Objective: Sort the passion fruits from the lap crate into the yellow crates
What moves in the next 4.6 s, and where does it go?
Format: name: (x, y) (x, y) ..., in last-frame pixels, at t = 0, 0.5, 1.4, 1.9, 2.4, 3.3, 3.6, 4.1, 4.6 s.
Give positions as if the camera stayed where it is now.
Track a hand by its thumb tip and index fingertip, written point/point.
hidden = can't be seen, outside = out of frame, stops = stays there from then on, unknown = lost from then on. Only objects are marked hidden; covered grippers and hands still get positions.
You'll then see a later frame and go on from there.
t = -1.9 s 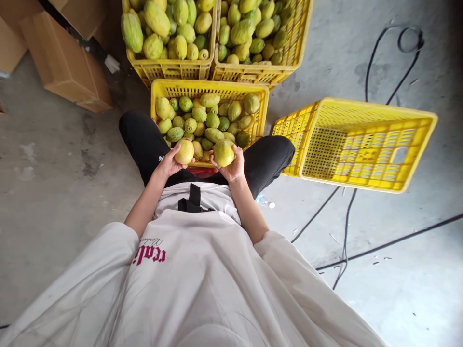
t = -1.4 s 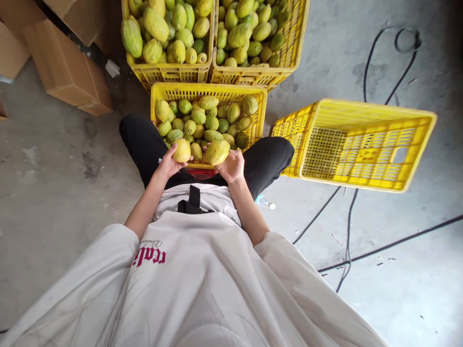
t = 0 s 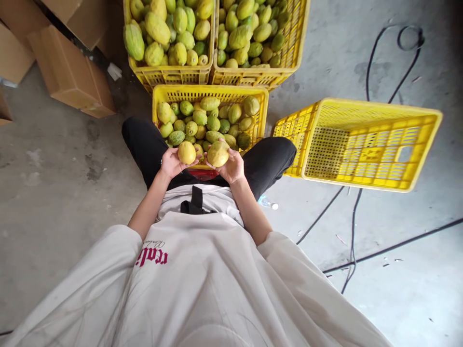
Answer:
round yellow passion fruit: (187, 152) (185, 152) (184, 151) (184, 152) (185, 151) (188, 155) (190, 159) stops
plump yellow-green passion fruit: (218, 153) (221, 155) (227, 155) (220, 155) (221, 156) (225, 156) (218, 158) (227, 153) (218, 157)
left hand: (179, 146)/(190, 141) (181, 141)/(187, 141) (179, 139)/(188, 142) (181, 142)/(189, 141) (177, 145)/(187, 141) (185, 148)/(189, 146) (189, 153)/(189, 149) (188, 155)/(192, 151) (187, 154)/(189, 148)
right hand: (225, 147)/(218, 140) (226, 145)/(220, 144) (232, 140)/(220, 143) (226, 141)/(218, 143) (223, 142)/(217, 144) (230, 143)/(221, 145) (224, 147)/(218, 148) (232, 144)/(224, 145) (224, 147)/(216, 146)

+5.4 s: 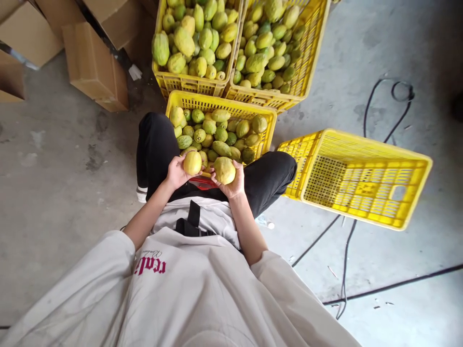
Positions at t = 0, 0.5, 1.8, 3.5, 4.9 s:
round yellow passion fruit: (192, 163) (193, 163) (196, 165) (195, 163) (204, 154)
left hand: (186, 156)/(194, 150) (191, 156)/(195, 149) (192, 157)/(197, 151) (193, 156)/(194, 153) (211, 140)/(208, 140)
right hand: (229, 158)/(220, 158) (235, 160)/(223, 152) (229, 161)/(222, 156) (224, 160)/(223, 156) (216, 158)/(220, 143)

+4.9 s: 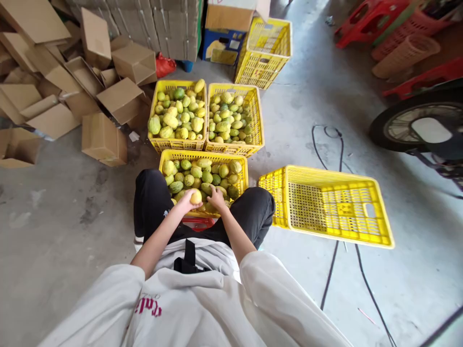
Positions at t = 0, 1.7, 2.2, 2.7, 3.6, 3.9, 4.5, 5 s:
pear-shaped yellow passion fruit: hidden hidden hidden (196, 191) (186, 195) (192, 190) (191, 193) (187, 191)
bumpy oblong green passion fruit: (207, 189) (211, 185) (210, 196) (219, 198) (215, 200) (213, 196) (210, 195) (208, 192)
left hand: (200, 185)/(197, 184) (201, 203)/(195, 195) (200, 201)/(195, 193) (203, 190)/(192, 185) (184, 184)/(193, 183) (186, 186)/(193, 181) (186, 184)/(197, 184) (182, 183)/(192, 185)
right hand: (206, 198)/(209, 185) (204, 196)/(207, 185) (206, 187)/(207, 188) (218, 179)/(216, 185) (211, 183)/(207, 183) (216, 187)/(209, 184) (210, 190)/(207, 185) (212, 187)/(206, 183)

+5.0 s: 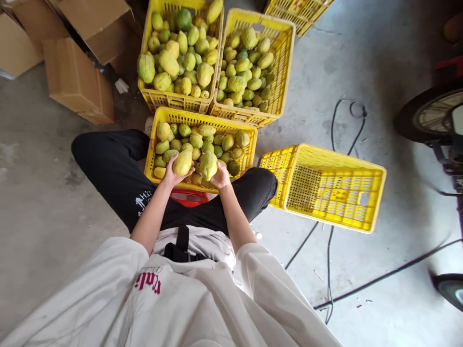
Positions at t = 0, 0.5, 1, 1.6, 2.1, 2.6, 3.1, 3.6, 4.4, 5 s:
bumpy oblong green passion fruit: (208, 165) (211, 165) (211, 166) (215, 169) (214, 163) (213, 165) (219, 165) (222, 160) (214, 161) (207, 166)
left hand: (178, 151)/(190, 155) (180, 152)/(191, 153) (182, 155)/(191, 155) (183, 158)/(192, 155) (179, 155)/(189, 149) (181, 157)/(191, 155) (178, 154)/(187, 151) (176, 155)/(187, 149) (181, 154)/(188, 153) (187, 159)/(188, 155)
right hand: (213, 159)/(205, 154) (219, 159)/(209, 153) (213, 158)/(209, 156) (217, 156)/(210, 154) (222, 159)/(214, 150) (219, 159)/(212, 152) (223, 154)/(217, 154) (229, 156)/(221, 145) (226, 152)/(214, 150) (207, 159)/(206, 157)

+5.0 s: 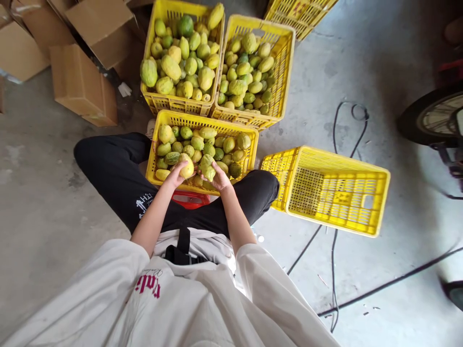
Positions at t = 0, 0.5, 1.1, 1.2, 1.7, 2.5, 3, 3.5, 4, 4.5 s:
pear-shaped yellow passion fruit: (186, 169) (185, 159) (186, 165) (187, 164) (190, 169) (191, 170) (193, 165) (189, 169) (185, 164) (184, 164)
bumpy oblong green passion fruit: (208, 168) (211, 163) (211, 165) (211, 164) (213, 168) (211, 168) (216, 163) (208, 170) (213, 168) (208, 170)
left hand: (188, 161)/(189, 157) (178, 157)/(182, 150) (180, 157)/(190, 154) (179, 159)/(189, 152) (188, 161)/(192, 155) (192, 162)/(193, 159) (187, 158)/(195, 153) (188, 159)/(192, 157) (181, 155)/(185, 153) (177, 154)/(189, 156)
right hand: (208, 161)/(207, 159) (215, 160)/(213, 158) (218, 162)/(213, 155) (218, 161)/(215, 153) (216, 161)/(213, 158) (214, 162)/(210, 157) (222, 155)/(214, 155) (211, 161)/(207, 159) (215, 157)/(210, 158) (210, 156)/(207, 161)

